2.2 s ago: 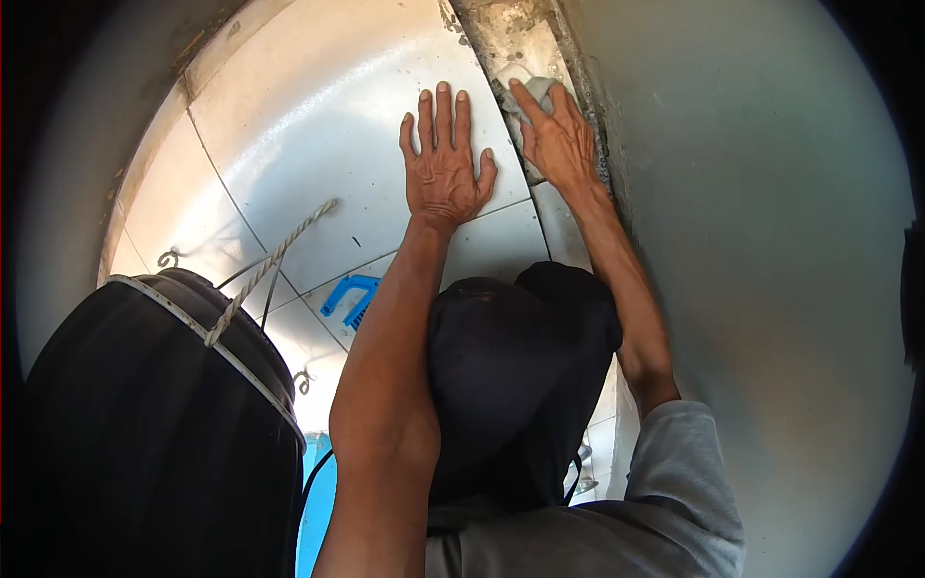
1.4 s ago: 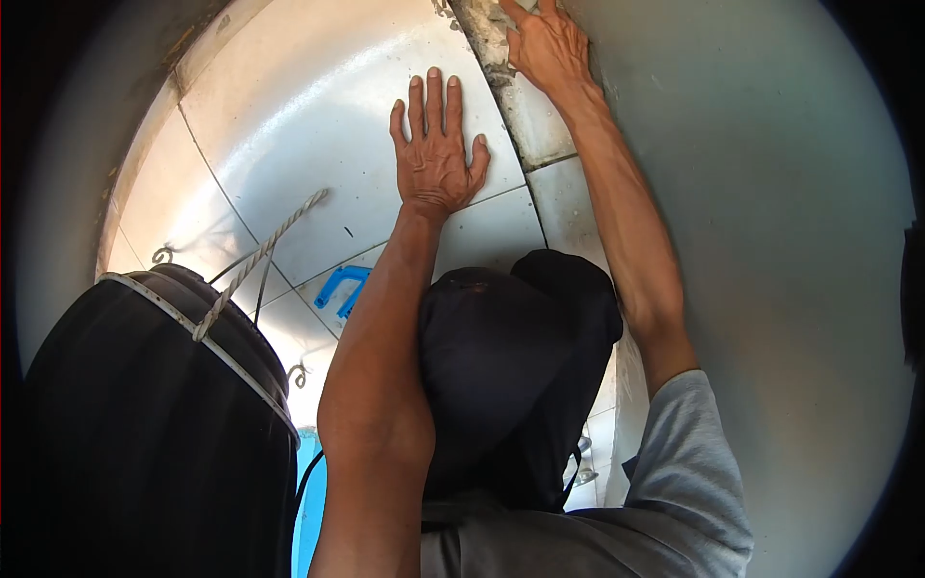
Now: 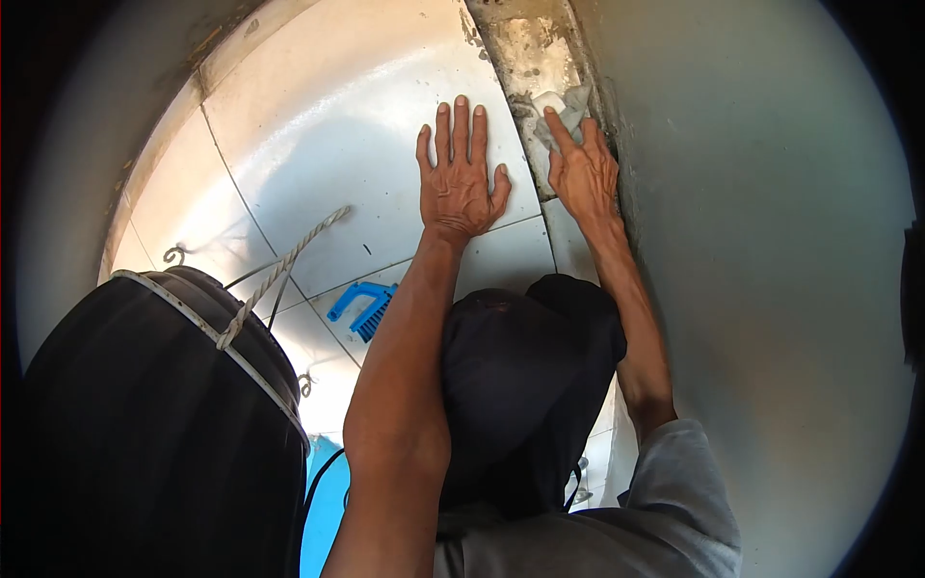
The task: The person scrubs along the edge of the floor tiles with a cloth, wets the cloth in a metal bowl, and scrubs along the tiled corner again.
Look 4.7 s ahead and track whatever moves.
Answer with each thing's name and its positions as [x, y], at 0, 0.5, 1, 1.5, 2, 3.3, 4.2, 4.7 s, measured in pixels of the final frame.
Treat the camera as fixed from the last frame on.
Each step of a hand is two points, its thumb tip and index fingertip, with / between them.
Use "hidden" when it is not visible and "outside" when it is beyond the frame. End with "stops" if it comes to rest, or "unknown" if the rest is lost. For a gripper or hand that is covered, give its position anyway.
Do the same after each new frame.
grey cloth: [564, 116] [547, 98] [520, 39] [529, 39] [561, 65] [567, 62] [576, 184] [560, 155]
right hand: [552, 136]/[545, 102] [536, 134]/[522, 98] [514, 59]/[499, 28] [515, 59]/[506, 29] [544, 82]/[543, 44] [548, 88]/[551, 53] [558, 215]/[554, 173] [554, 178]/[535, 140]

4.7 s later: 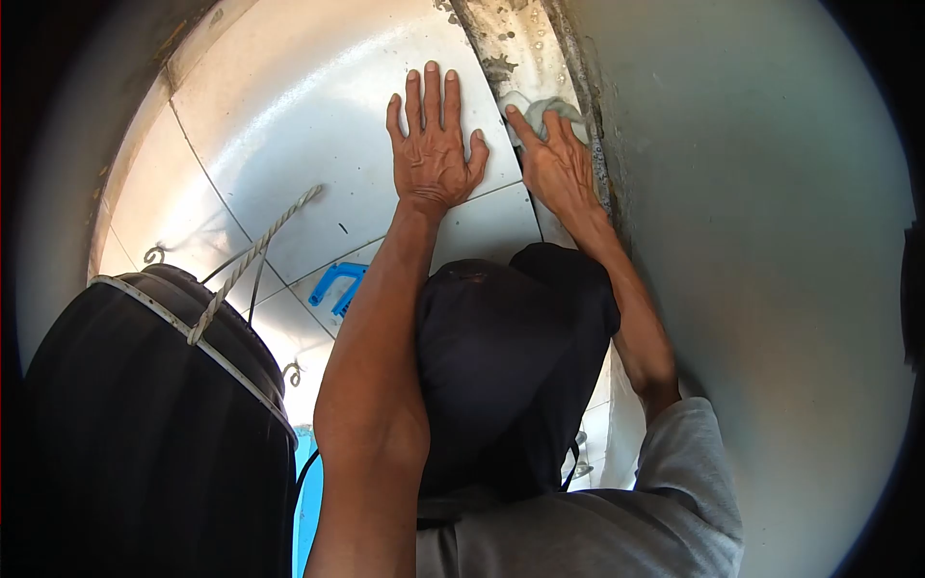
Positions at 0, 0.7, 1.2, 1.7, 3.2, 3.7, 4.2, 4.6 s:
grey cloth: [541, 118] [540, 100] [557, 136] [551, 42] [567, 142] [514, 26] outside outside
right hand: [535, 142]/[513, 104] [527, 122]/[555, 79] [544, 163]/[551, 130] [526, 55]/[538, 27] [561, 151]/[562, 115] [515, 43]/[501, 12] [507, 16]/outside [502, 15]/outside

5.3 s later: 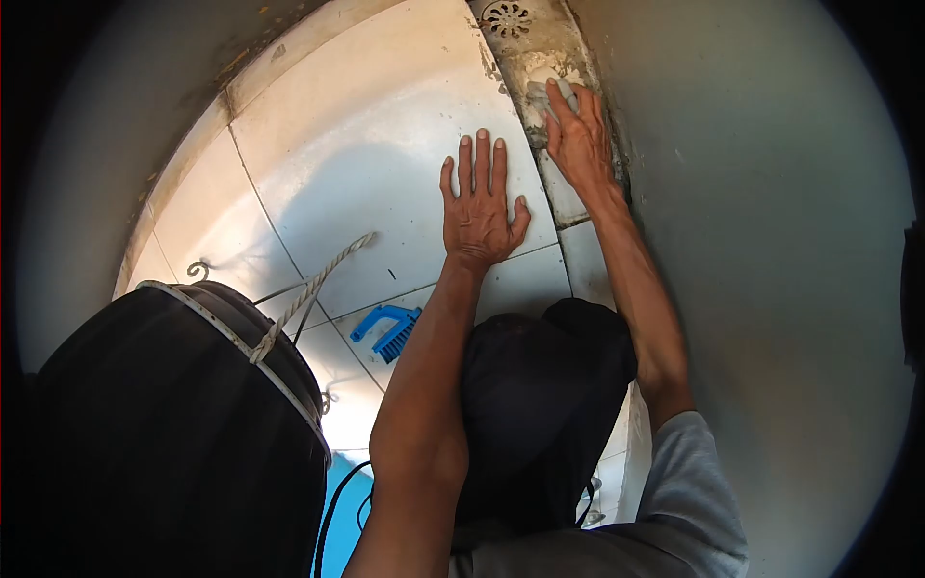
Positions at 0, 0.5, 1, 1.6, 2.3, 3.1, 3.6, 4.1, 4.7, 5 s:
grey cloth: [554, 95] [584, 166] [598, 211] [593, 203] [534, 69] [586, 207] [582, 214] [573, 182] [585, 212] [578, 189]
right hand: [553, 117]/[550, 84] [583, 186]/[581, 150] [594, 223]/[601, 191] [594, 220]/[592, 185] [541, 91]/[527, 63] [588, 225]/[573, 200] [584, 233]/[565, 207] [582, 210]/[560, 182] [591, 239]/[571, 215] [591, 211]/[568, 184]

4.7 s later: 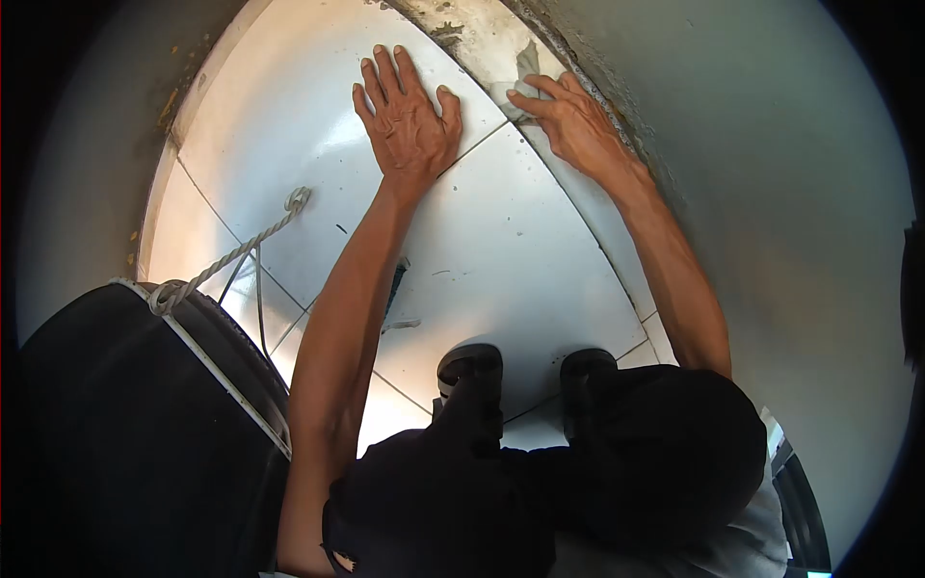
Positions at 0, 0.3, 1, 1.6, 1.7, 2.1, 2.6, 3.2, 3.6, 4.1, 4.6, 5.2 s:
grey cloth: [529, 84] [508, 63] [552, 98] [551, 105] [548, 110] [542, 111] [547, 108] [555, 95] [542, 93] [543, 86] [556, 91] [539, 98]
right hand: [552, 112]/[514, 93] [536, 82]/[495, 64] [572, 127]/[536, 100] [578, 130]/[541, 107] [580, 126]/[545, 101] [579, 123]/[545, 98] [573, 127]/[537, 106] [583, 116]/[541, 97] [571, 114]/[535, 95] [555, 104]/[538, 88] [559, 117]/[540, 102] [570, 114]/[537, 100]

